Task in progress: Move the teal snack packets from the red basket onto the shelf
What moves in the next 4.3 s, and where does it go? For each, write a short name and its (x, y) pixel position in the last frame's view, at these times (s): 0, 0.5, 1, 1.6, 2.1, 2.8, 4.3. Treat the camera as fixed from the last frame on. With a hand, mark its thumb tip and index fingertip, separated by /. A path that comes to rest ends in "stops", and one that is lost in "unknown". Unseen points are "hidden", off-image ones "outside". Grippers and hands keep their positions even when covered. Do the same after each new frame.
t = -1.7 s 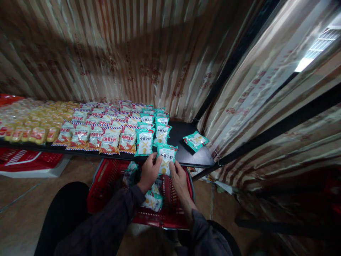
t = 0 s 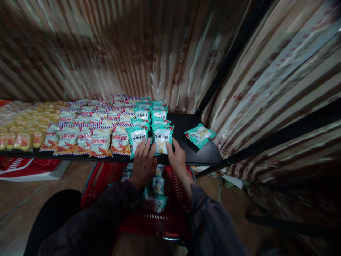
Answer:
left hand: (155, 158)/(156, 145) (157, 155)/(158, 143) (157, 154)/(159, 142) (148, 152)/(146, 139) (145, 150)/(144, 137) (145, 150)/(147, 136) (146, 149)/(145, 134)
right hand: (167, 143)/(168, 137) (168, 142)/(168, 136) (164, 141)/(168, 132) (159, 141)/(168, 131) (160, 139)/(168, 130) (158, 138)/(168, 128) (156, 139)/(169, 129)

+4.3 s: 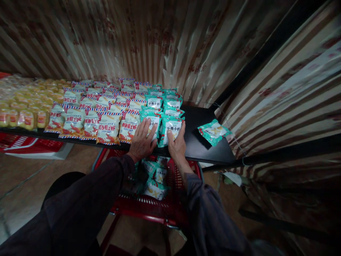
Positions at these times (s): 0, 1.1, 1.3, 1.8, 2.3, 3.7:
right hand: (169, 132)/(183, 122) (168, 138)/(184, 126) (168, 137)/(183, 125) (169, 137)/(187, 125) (174, 125)/(186, 116) (176, 132)/(188, 124)

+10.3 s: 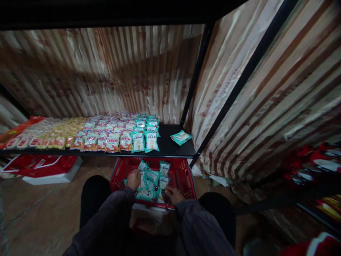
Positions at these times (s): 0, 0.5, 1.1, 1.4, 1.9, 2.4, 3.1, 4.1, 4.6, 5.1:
left hand: (138, 174)/(142, 171) (140, 146)/(136, 138) (143, 143)/(139, 134) (142, 143)/(139, 134) (147, 148)/(149, 140) (148, 148)/(150, 140) (150, 149)/(151, 140) (147, 146)/(146, 138) stops
right hand: (163, 190)/(163, 193) (161, 154)/(160, 152) (152, 143)/(160, 136) (151, 142)/(160, 135) (151, 143)/(159, 136) (157, 135)/(161, 132) (155, 132)/(157, 129) (158, 129)/(157, 127) unknown

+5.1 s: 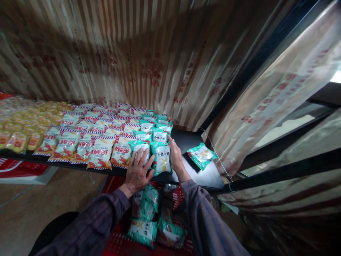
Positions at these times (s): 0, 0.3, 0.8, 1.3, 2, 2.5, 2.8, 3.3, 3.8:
teal snack packet: (163, 158) (162, 158) (162, 158) (161, 153) (162, 152) (162, 152) (164, 152) (167, 151) (164, 151)
left hand: (153, 169)/(155, 156) (149, 165)/(149, 152) (148, 164)/(148, 151) (145, 162)/(146, 149) stops
right hand: (173, 141)/(167, 136) (170, 143)/(172, 136) (155, 160)/(172, 147) (154, 155)/(173, 145) (154, 153)/(173, 145) (155, 153)/(172, 143) (158, 153)/(173, 144) (160, 153)/(176, 143) (157, 152)/(172, 146)

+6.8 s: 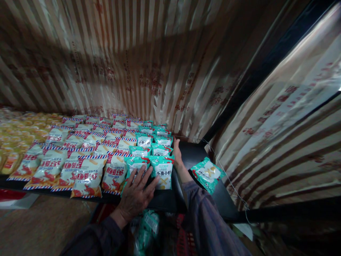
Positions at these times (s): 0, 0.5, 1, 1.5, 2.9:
left hand: (154, 189)/(160, 178) (153, 188)/(160, 178) (143, 187)/(148, 174) (141, 186)/(146, 172) (145, 189)/(146, 174)
right hand: (178, 139)/(171, 136) (183, 144)/(178, 140) (154, 184)/(169, 169) (154, 183)/(170, 169) (157, 178)/(170, 163)

